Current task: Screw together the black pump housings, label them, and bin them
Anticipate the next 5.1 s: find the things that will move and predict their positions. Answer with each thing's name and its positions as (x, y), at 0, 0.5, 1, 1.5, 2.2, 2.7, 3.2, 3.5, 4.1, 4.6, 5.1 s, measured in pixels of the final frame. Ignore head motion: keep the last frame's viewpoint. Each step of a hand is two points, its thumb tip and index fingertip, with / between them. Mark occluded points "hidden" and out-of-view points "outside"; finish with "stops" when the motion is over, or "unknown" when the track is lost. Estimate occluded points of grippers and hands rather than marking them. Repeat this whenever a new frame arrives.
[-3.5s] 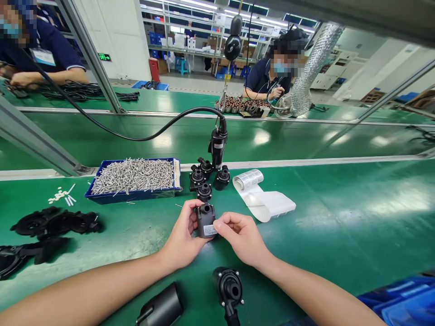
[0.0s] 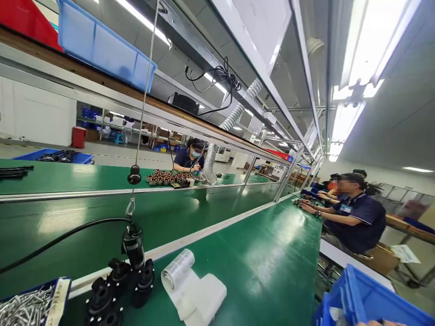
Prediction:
black pump housing: (143, 283) (143, 283) (143, 283) (143, 283) (143, 283) (143, 283) (143, 283) (143, 283) (143, 283) outside outside
label roll with white backing strip: (192, 286) (192, 286) (192, 286) (181, 279) (181, 276) (179, 281) (179, 281) (180, 282) (181, 285) (176, 295) (176, 295)
small silver label: hidden hidden hidden hidden hidden hidden hidden hidden (184, 286) (177, 311) outside
small silver label: hidden hidden hidden hidden hidden hidden hidden hidden (192, 245) (200, 264) (184, 271)
small silver label: hidden hidden hidden hidden hidden hidden hidden (196, 244) (204, 239) (210, 246) (196, 258)

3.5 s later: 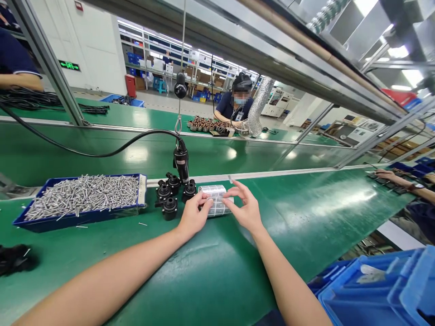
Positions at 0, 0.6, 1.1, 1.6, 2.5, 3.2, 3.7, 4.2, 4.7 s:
black pump housing: (190, 191) (190, 191) (187, 217) (182, 256) (168, 237) (168, 238) (168, 237) (168, 241) (180, 256)
small silver label: hidden (219, 202) (213, 212) (206, 226) (181, 234) (168, 247) (169, 247) (167, 251) hidden
small silver label: hidden (229, 177) (234, 191) (221, 191) (194, 191) (179, 202) (180, 202) hidden hidden
small silver label: (231, 179) (241, 174) (246, 179) (232, 184) (203, 194) (187, 200) (187, 201) (190, 194) (193, 188)
left hand: (214, 200)/(210, 204) (217, 205)/(215, 210) (191, 194)/(198, 194) (169, 272)/(199, 261) (176, 248)/(166, 224) (178, 246)/(165, 224) (178, 248)/(165, 225) (175, 251)/(168, 228) (182, 279)/(179, 259)
right hand: (224, 198)/(231, 182) (224, 201)/(241, 178) (232, 200)/(246, 187) (207, 230)/(220, 215) (193, 223)/(205, 198) (176, 239)/(189, 205) (177, 238)/(188, 206) (172, 245)/(180, 208) (183, 217)/(194, 196)

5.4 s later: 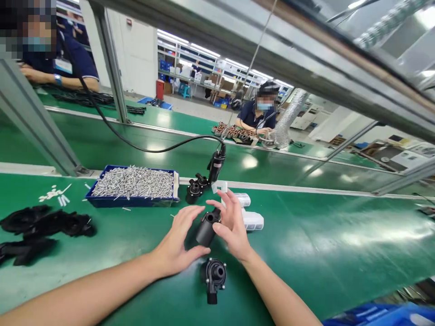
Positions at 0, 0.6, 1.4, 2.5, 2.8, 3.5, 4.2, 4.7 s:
black pump housing: (207, 229) (193, 222) (195, 222) hidden hidden (191, 222) (195, 224) (195, 223)
small silver label: (215, 187) (197, 228) (197, 229) hidden hidden (198, 231) stops
small silver label: (224, 187) (207, 200) (208, 200) hidden hidden (206, 205) (209, 201) (209, 201)
left hand: (204, 246)/(204, 213) (200, 230)/(189, 209) (201, 232)/(191, 212) unknown
right hand: (215, 223)/(225, 191) (204, 222)/(209, 202) (199, 223)/(209, 203) unknown

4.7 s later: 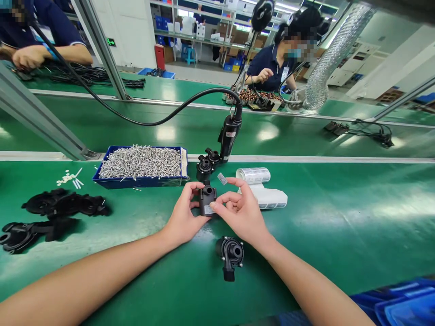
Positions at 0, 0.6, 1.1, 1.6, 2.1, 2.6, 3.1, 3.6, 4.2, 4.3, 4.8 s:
black pump housing: (208, 201) (211, 202) (202, 213) (212, 245) stops
black pump housing: (205, 168) (205, 168) (205, 168) (211, 191) (220, 200) (209, 202) (209, 201) (208, 201) (213, 204) (216, 205) (229, 231)
small silver label: (222, 178) hidden hidden hidden (231, 168) (223, 197) (211, 212) (210, 211) hidden hidden hidden
left hand: (215, 211)/(203, 191) (211, 215)/(208, 195) (211, 210)/(208, 207) (203, 205)/(199, 186) (217, 219)/(214, 190) (214, 214)/(205, 190) (218, 215)/(204, 192) (218, 215)/(204, 192) (212, 218)/(212, 199) (210, 220)/(215, 201) (197, 217)/(210, 198)
right hand: (211, 201)/(223, 182) (201, 211)/(213, 174) (218, 191)/(224, 164) (216, 196)/(220, 166) (219, 205)/(230, 171) (226, 195)/(226, 196) (213, 205)/(217, 212) (211, 206)/(215, 212) (205, 215)/(214, 190) (206, 216)/(211, 192) (247, 289)/(220, 212)

